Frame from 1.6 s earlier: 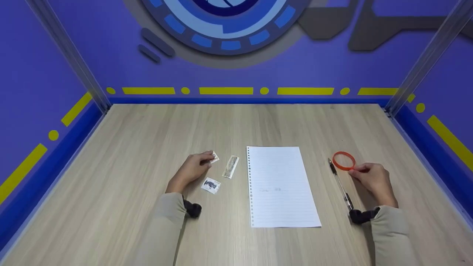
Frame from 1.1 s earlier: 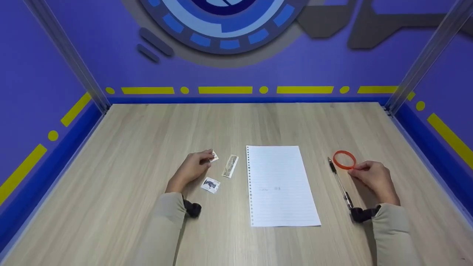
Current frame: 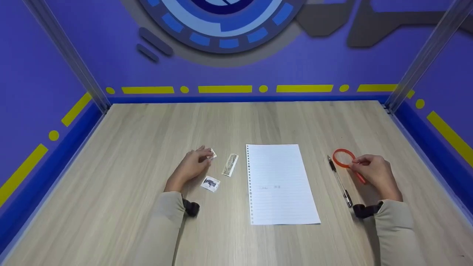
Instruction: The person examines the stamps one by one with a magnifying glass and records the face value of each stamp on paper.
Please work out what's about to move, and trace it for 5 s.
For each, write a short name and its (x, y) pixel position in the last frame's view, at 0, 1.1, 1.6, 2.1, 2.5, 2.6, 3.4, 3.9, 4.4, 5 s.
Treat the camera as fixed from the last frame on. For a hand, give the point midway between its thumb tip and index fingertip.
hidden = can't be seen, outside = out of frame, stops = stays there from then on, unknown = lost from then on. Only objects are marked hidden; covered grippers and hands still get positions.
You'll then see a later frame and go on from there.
clear and black pen: (340, 182) (340, 182) (340, 182) (340, 182) (339, 182) (339, 181) (338, 179) (337, 172) (338, 165) (349, 147)
left hand: (215, 160) (246, 175) (256, 186) (257, 191) (258, 193) unknown
right hand: (353, 168) (339, 166) (334, 167) (332, 168) (331, 169) (331, 170) (330, 165) (331, 159) (335, 153) (328, 155)

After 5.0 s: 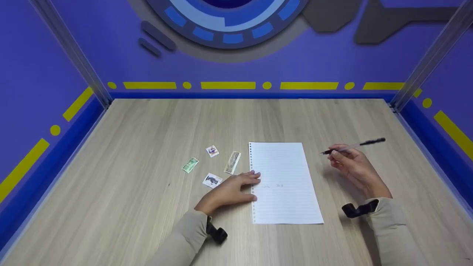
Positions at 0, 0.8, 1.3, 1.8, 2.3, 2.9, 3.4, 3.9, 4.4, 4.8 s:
clear and black pen: (354, 146) (329, 159) (320, 168) stops
right hand: (332, 154) (308, 169) (298, 179) (298, 183) stops

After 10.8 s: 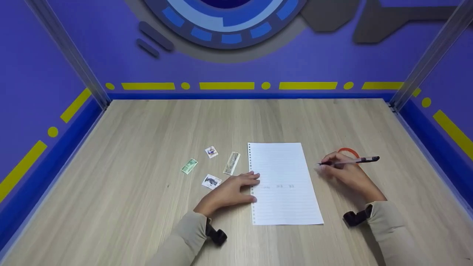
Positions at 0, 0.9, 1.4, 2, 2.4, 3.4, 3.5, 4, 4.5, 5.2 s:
clear and black pen: (349, 161) (350, 161) (352, 166) (351, 169) (344, 177) (333, 185) stops
right hand: (324, 168) (328, 166) (330, 167) (330, 168) (333, 170) (330, 171) (330, 171) (331, 170) (331, 170) (338, 164)

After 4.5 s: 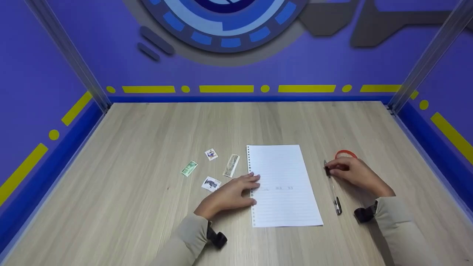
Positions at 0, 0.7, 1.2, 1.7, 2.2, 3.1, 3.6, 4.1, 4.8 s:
orange magnifying glass: (346, 155) (346, 155) (346, 155) (346, 155) (346, 155) (343, 161) (343, 160) (340, 156) (323, 146)
left hand: (259, 195) (254, 184) (241, 174) (232, 172) stops
right hand: (330, 172) (337, 166) (345, 164) (355, 165) (358, 170) (355, 175) (356, 173) (352, 168) (338, 158)

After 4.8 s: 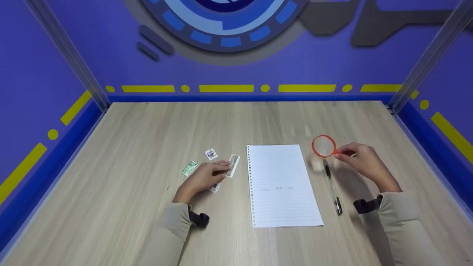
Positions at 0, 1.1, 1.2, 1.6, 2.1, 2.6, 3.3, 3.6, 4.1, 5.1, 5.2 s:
orange magnifying glass: (324, 146) (275, 149) (272, 150) (254, 157) (241, 169) (236, 177) (237, 177) (240, 172) (260, 160) (311, 147) (315, 147)
right hand: (338, 158) (290, 159) (287, 159) (270, 165) (257, 173) (252, 179) (253, 179) (257, 175) (275, 167) (326, 157) (330, 157)

